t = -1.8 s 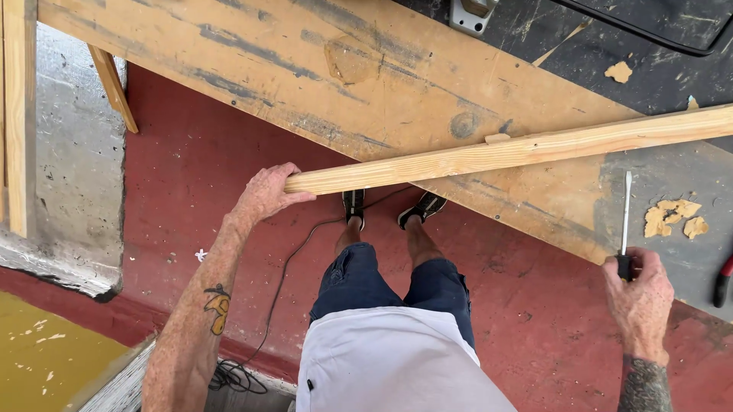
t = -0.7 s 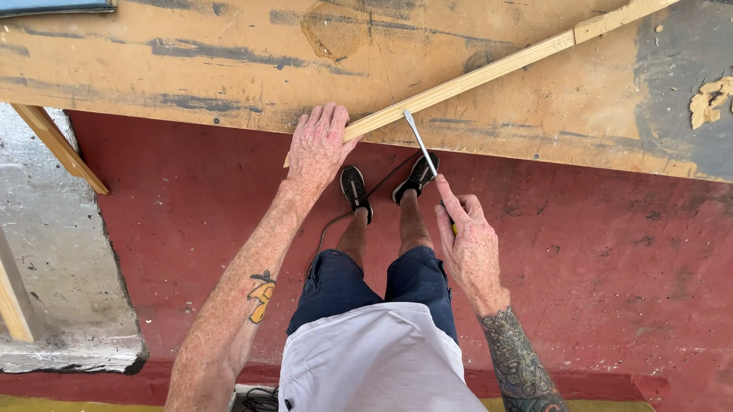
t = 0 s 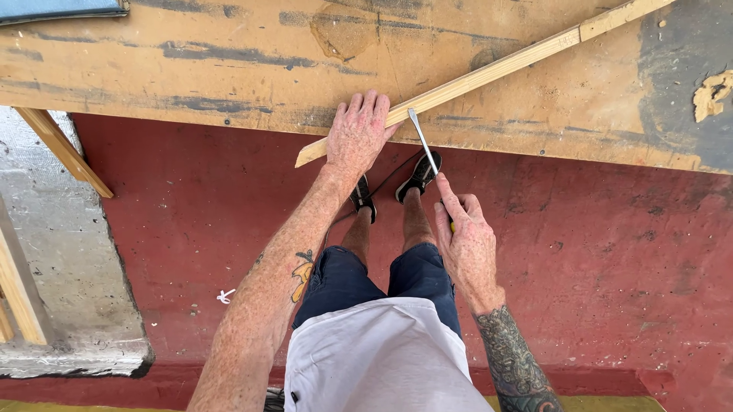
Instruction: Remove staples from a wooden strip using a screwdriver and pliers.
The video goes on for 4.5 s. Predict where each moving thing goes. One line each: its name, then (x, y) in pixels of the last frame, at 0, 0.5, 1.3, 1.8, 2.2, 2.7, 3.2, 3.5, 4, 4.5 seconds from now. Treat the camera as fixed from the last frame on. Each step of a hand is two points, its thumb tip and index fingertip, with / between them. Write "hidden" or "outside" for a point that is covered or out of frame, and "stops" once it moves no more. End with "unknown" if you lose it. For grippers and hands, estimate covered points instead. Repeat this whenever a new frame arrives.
long wooden strip: (515, 62) (518, 60) (544, 48) (539, 47) (539, 47) (539, 47) (523, 55) (519, 60) (520, 62) (529, 59)
flathead screwdriver: (435, 171) (425, 168) (415, 142) (493, 176) (605, 207) (610, 212) (449, 172) (438, 164) stops
left hand: (398, 129)/(381, 114) (397, 128)/(379, 112) (397, 128)/(376, 116) (453, 132)/(443, 106) (639, 125)/(634, 121) (673, 89)/(681, 73) (397, 131)/(384, 102) (395, 129)/(385, 111) stops
right hand: (442, 204)/(440, 175) (424, 204)/(430, 175) (407, 176)/(421, 144) (477, 209)/(497, 181) (581, 232)/(614, 207) (594, 242)/(618, 213) (454, 213)/(449, 178) (442, 206)/(442, 172) (439, 207)/(440, 171) (442, 202)/(438, 166)

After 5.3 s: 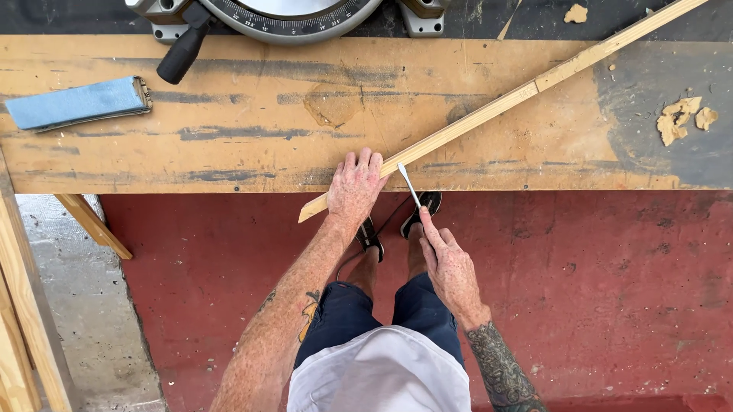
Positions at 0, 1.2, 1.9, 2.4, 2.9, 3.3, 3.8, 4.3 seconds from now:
long wooden strip: (515, 97) (514, 78) (514, 78) (514, 78) (512, 78) (514, 79) (533, 87) (553, 92)
flathead screwdriver: (419, 206) (492, 237) (713, 257) outside (690, 185) (625, 137) (623, 147) (623, 147)
red and black pliers: outside outside outside outside outside outside outside (622, 152)
left hand: (386, 176)/(373, 169) (496, 210)/(469, 171) (703, 146)/(699, 141) (595, 124)/(590, 97) (552, 82)/(547, 72) (539, 107)/(527, 71) (489, 130)/(508, 95) (510, 135)/(509, 97)
right hand: (424, 242)/(421, 211) (484, 266)/(495, 238) (705, 290)/(721, 256) outside (700, 210)/(687, 192) (656, 152)/(666, 131) outside (628, 163)/(625, 174)

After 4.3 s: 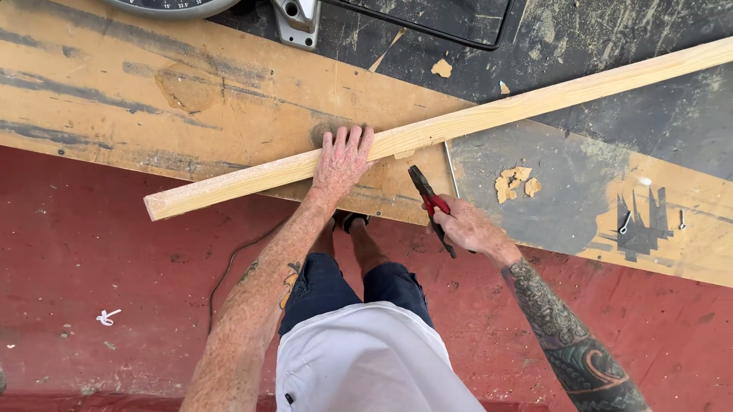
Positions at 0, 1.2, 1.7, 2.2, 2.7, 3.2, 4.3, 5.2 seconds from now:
long wooden strip: (435, 130) (431, 123) (419, 123) (424, 128) (436, 130) (437, 135) (422, 134) (430, 132)
red and black pliers: (432, 204) (426, 219) (522, 233) (473, 189) (461, 169) (460, 170) (491, 205) (465, 167)
left hand: (369, 162)/(369, 128) (366, 154)/(359, 135) (361, 161)/(357, 134) (371, 163)/(360, 140) (376, 162)/(368, 137) (383, 165)/(367, 141) stops
right hand: (426, 215)/(429, 223) (418, 224)/(428, 244) (515, 227)/(508, 240) (458, 193)/(467, 213) (460, 178)/(473, 192) (445, 175)/(465, 197) (478, 202)/(482, 230) (450, 174)/(460, 192)

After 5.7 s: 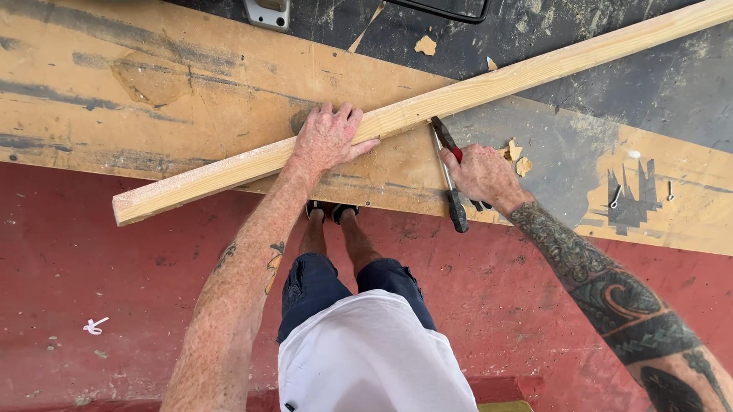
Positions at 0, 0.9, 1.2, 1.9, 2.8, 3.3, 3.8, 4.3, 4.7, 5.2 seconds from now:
long wooden strip: (418, 109) (416, 102) (406, 100) (368, 114) (359, 108) (376, 110) (403, 100) (403, 122) (400, 118) (408, 116)
flathead screwdriver: (449, 183) (449, 183) (449, 183) (449, 183) (449, 183) (449, 183) (456, 172) (435, 196) (411, 181) (416, 173)
red and black pliers: (455, 153) (507, 217) (447, 202) (409, 224) (464, 286) (553, 209) (549, 205) stops
left hand: (375, 146)/(352, 117) (371, 134)/(343, 115) (376, 119)/(361, 103) (354, 132)/(339, 96) (192, 182)/(189, 162) (253, 166)/(260, 139) (361, 127)/(348, 113) (349, 164)/(335, 136) (370, 155)/(354, 120) (383, 149)/(355, 125)
right hand: (448, 153)/(463, 181) (501, 215)/(487, 226) (436, 203)/(435, 222) (398, 226)/(393, 237) (458, 284)/(452, 291) (541, 209)/(562, 211) (451, 197)/(460, 186) (440, 227)/(439, 202) (417, 212)/(411, 187) (421, 205)/(413, 179)

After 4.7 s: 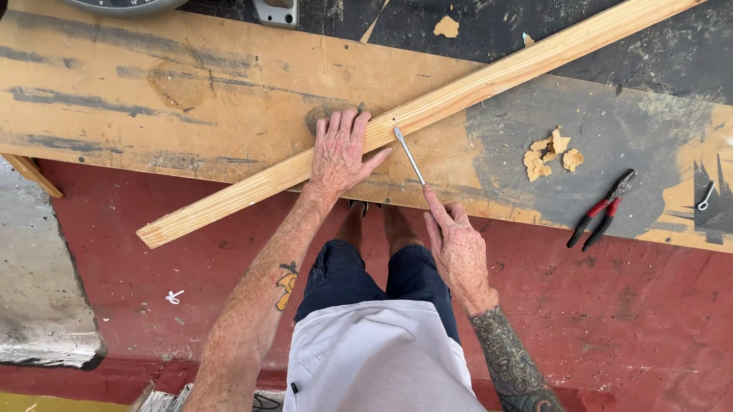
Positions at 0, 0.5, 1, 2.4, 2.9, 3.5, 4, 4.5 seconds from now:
long wooden strip: (418, 113) (426, 111) (423, 110) (421, 126) (415, 129) (418, 129) (416, 126) (433, 118)
flathead screwdriver: (423, 183) (426, 175) (422, 174) (402, 187) (383, 194) (477, 185) (474, 166) (481, 159)
left hand: (387, 153)/(369, 117) (398, 147)/(370, 123) (390, 146)/(367, 122) (376, 165)/(355, 142) (362, 170)/(341, 147) (409, 161)/(392, 116) (449, 133)/(433, 103) (456, 130)/(434, 101)
right hand: (429, 216)/(425, 188) (432, 209)/(425, 180) (428, 206)/(422, 178) (405, 218)/(402, 195) (384, 222)/(383, 198) (473, 217)/(478, 187) (472, 197)/(475, 168) (479, 193)/(477, 166)

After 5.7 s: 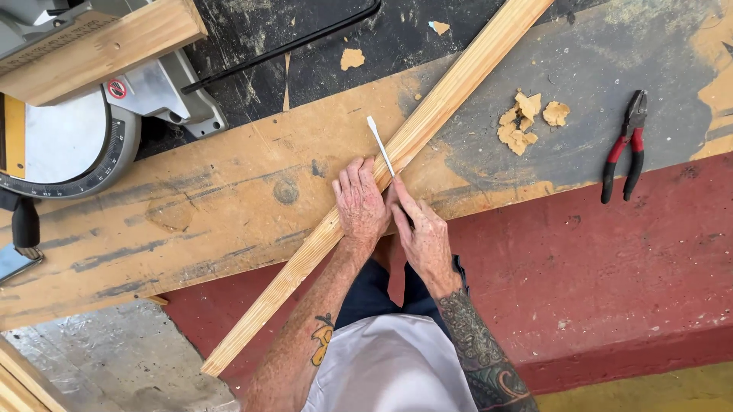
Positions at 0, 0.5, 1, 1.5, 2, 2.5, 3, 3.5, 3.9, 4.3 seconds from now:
long wooden strip: (387, 162) (384, 170) (378, 174) (385, 170) (385, 169) (396, 163) (398, 166) (365, 198) (360, 205) (369, 194)
flathead screwdriver: (392, 173) (421, 214) (419, 209) (419, 208) (416, 214) (471, 188) (479, 186) stops
red and black pliers: (628, 144) (628, 144) (628, 144) (628, 144) (628, 144) (628, 144) (634, 160) (394, 251) (369, 243) (384, 226)
left hand: (398, 180)/(372, 157) (398, 184)/(377, 155) (393, 182)/(377, 157) (406, 183)/(375, 158) (410, 185)/(375, 158) (410, 183)/(379, 156) (347, 249)/(311, 234) (352, 242)/(323, 239) (359, 239)/(328, 235) (364, 232)/(337, 222)
right hand: (397, 207)/(394, 179) (429, 252)/(424, 225) (421, 241)/(419, 216) (422, 238)/(421, 216) (412, 234)/(429, 223) (465, 214)/(479, 205) (615, 178)/(647, 163) (384, 278)/(391, 270) (347, 265)/(374, 263) (359, 247)/(383, 254)

